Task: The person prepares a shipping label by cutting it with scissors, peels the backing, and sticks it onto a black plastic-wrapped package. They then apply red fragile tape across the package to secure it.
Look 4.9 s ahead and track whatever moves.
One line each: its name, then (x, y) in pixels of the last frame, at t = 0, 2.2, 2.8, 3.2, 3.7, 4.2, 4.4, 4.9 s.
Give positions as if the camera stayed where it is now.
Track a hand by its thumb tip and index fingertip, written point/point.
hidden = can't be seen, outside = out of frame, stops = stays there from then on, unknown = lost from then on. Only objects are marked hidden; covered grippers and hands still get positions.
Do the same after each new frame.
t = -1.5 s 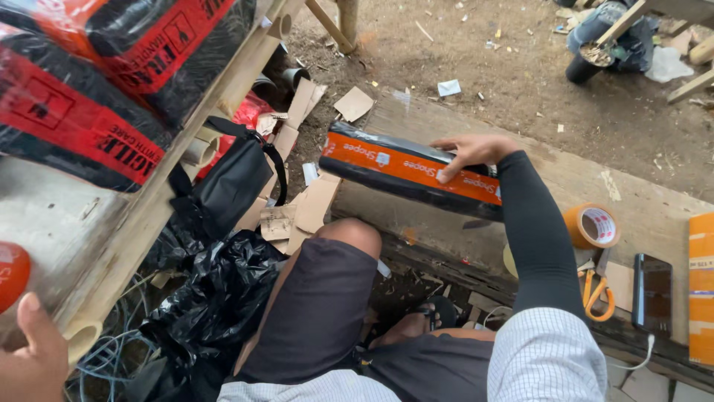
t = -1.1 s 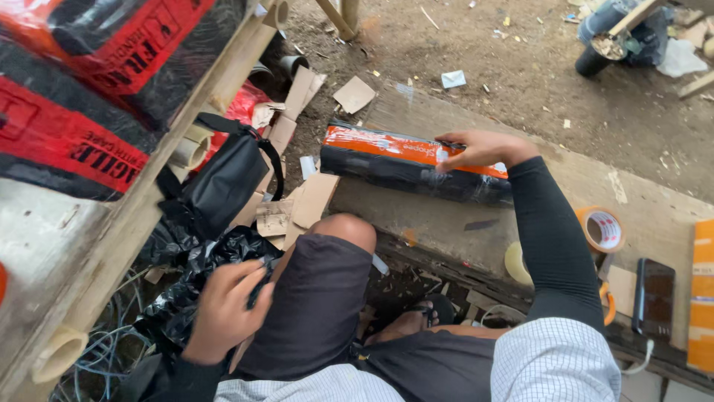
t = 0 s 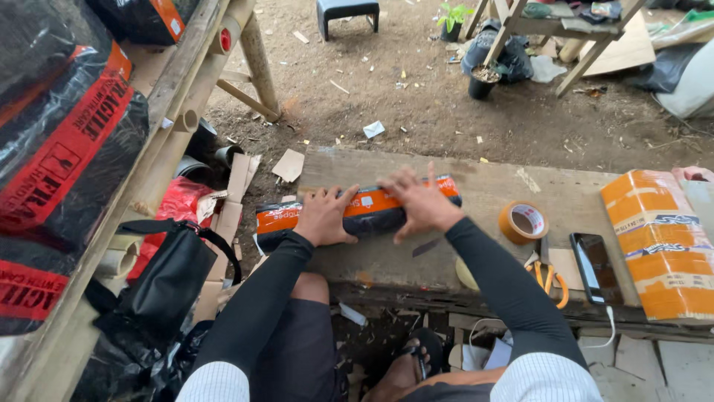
long black package with orange Shopee tape: (359, 210) (362, 233) stops
left hand: (355, 241)/(359, 182) (206, 303)/(190, 279) (177, 344)/(160, 317) outside unknown
right hand: (398, 229)/(389, 172) (338, 370)/(322, 373) (294, 374)/(289, 364) (266, 388)/(266, 374) (275, 380)/(284, 359) outside/(187, 348) outside/(223, 386) outside

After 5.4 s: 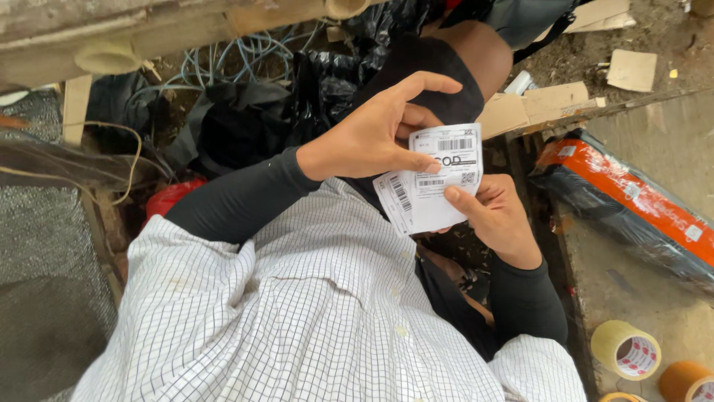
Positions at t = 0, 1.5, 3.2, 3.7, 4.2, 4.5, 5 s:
bunch of COD shipping labels: (437, 179) (479, 166) (509, 165) (472, 154) (510, 155) (522, 153) (522, 149)
white barcode shipping label: hidden hidden hidden (411, 161) (431, 153) (435, 157) (435, 157)
left hand: (432, 170)/(454, 90) (433, 155)/(452, 144) unknown
right hand: (450, 192)/(435, 190) (490, 172)/(475, 156) (521, 171)/(512, 145) (452, 169)/(445, 146) (496, 167)/(496, 143) (506, 163)/(507, 143) (507, 161)/(507, 138)

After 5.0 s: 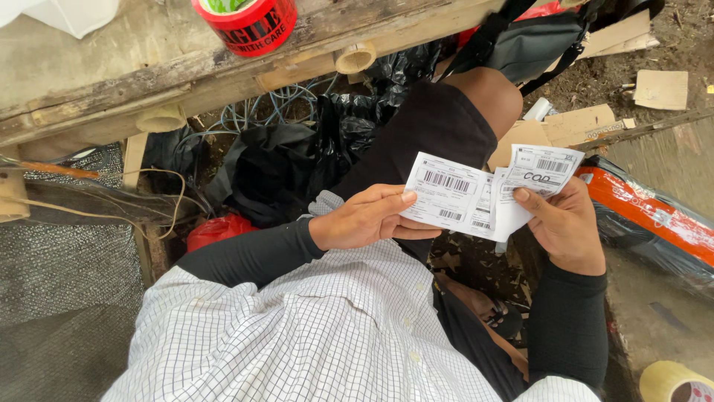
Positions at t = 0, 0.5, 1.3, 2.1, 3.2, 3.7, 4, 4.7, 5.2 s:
white barcode shipping label: (446, 192) (440, 194) (440, 217) (399, 214) (537, 220) (649, 209) (629, 181) (619, 229) (616, 222)
orange-handled scissors: hidden hidden hidden hidden outside outside (616, 311) (598, 319) (591, 309)
left hand: (411, 193)/(446, 199) (400, 186)/(432, 196) (392, 167)/(435, 175) (391, 210)/(420, 170) (528, 226)/(565, 207) (609, 224)/(694, 179) (596, 199)/(693, 152) (591, 245)/(688, 213) (593, 241)/(692, 207)
right hand: (521, 193)/(519, 170) (534, 192)/(530, 167) (517, 201)/(507, 178) outside outside outside/(708, 379) (638, 327)/(586, 316) (594, 321)/(581, 304) (577, 308)/(582, 316)

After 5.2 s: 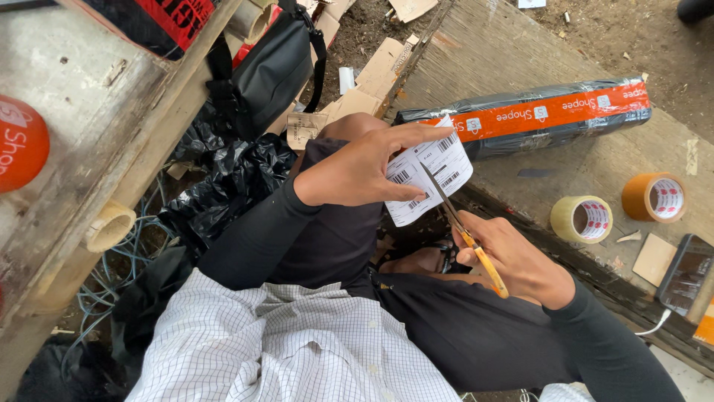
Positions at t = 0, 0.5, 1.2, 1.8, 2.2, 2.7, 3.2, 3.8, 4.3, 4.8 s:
white barcode shipping label: (422, 175) (423, 176) (422, 202) (430, 224) (421, 228) (207, 182) (268, 211) (453, 242) (484, 195) (482, 218)
white label receipt section: hidden hidden hidden (469, 193) (468, 190) (102, 39) hidden hidden hidden hidden
orange-handled scissors: (466, 234) (463, 232) (460, 236) (459, 241) (460, 240) (545, 205) outside (637, 254) stops
left hand: (421, 199)/(452, 131) (422, 202)/(454, 132) (416, 205)/(447, 151) (427, 217)/(461, 159) (420, 225)/(457, 154) (196, 174)/(91, 84) (241, 193)/(215, 153) (461, 228)/(474, 201) (455, 200)/(458, 200) (456, 212)/(458, 208)
right hand: (452, 252)/(466, 243) (452, 272)/(466, 244) (448, 265)/(463, 244) (447, 266)/(446, 230) (448, 273)/(465, 249) (543, 204)/(514, 197) (708, 218)/outside (649, 214)/(657, 235) (496, 200)/(502, 196) (490, 232)/(480, 212)

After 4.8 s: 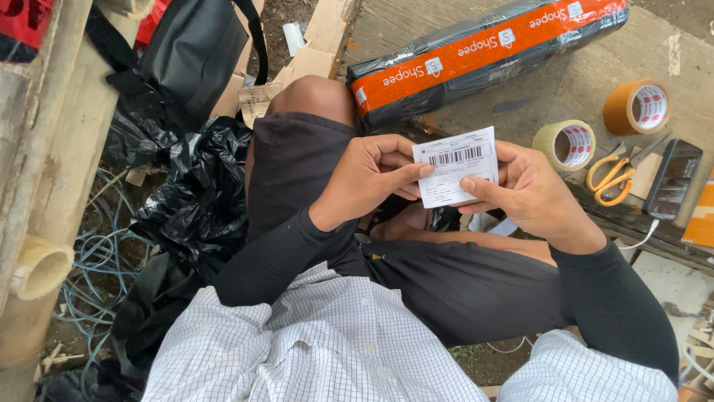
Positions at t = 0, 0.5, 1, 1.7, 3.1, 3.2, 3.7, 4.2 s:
white barcode shipping label: (456, 168) (454, 168) (454, 169) (470, 173) (473, 226) (473, 226) (474, 224) (477, 233)
left hand: (427, 167)/(429, 162) (425, 168)/(428, 161) (423, 167)/(426, 160) (438, 178)/(442, 168) (431, 211)/(441, 220) (433, 211)/(445, 220) (435, 210)/(446, 220) (435, 227)/(442, 233)
right hand: (467, 182)/(455, 160) (466, 184)/(453, 162) (465, 185)/(453, 163) (462, 171)/(476, 114) (455, 226)/(438, 179) (455, 226)/(438, 179) (455, 224)/(440, 178) (451, 234)/(437, 194)

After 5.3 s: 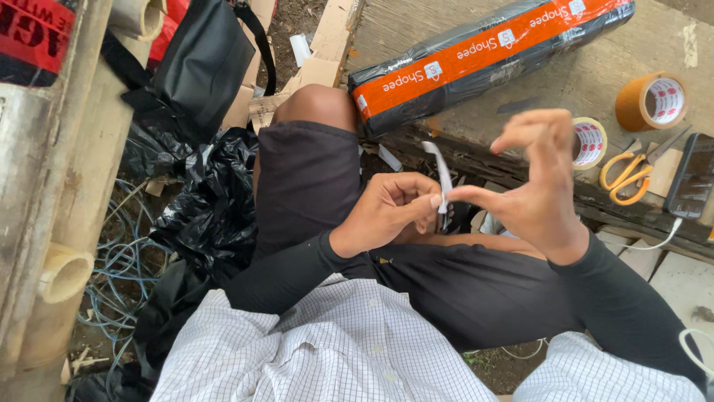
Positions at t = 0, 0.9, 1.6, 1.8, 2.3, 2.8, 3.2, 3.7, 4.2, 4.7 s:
white barcode shipping label: (442, 179) (438, 169) (477, 106) (443, 137) (443, 164) (535, 79) (583, 70) (500, 63) (520, 14) (507, 34)
white label backing paper: hidden (420, 157) (396, 222) (394, 216) (391, 203) (387, 190) stops
left hand: (436, 202)/(443, 203) (410, 177)/(411, 177) (422, 204)/(416, 176) (445, 175)/(449, 131) (432, 172)/(448, 154) (439, 143)/(430, 67) (426, 126)/(446, 34) (484, 66)/(478, 56) (449, 49)/outside (477, 81)/(489, 22)
right hand: (450, 199)/(466, 155) (469, 172)/(459, 173) (522, 113)/(509, 119) (466, 161)/(469, 154) (473, 154)/(471, 144) (563, 99)/(569, 94) (607, 85)/(608, 75) (527, 77)/(526, 68) (549, 26)/(548, 22) (530, 43)/(528, 41)

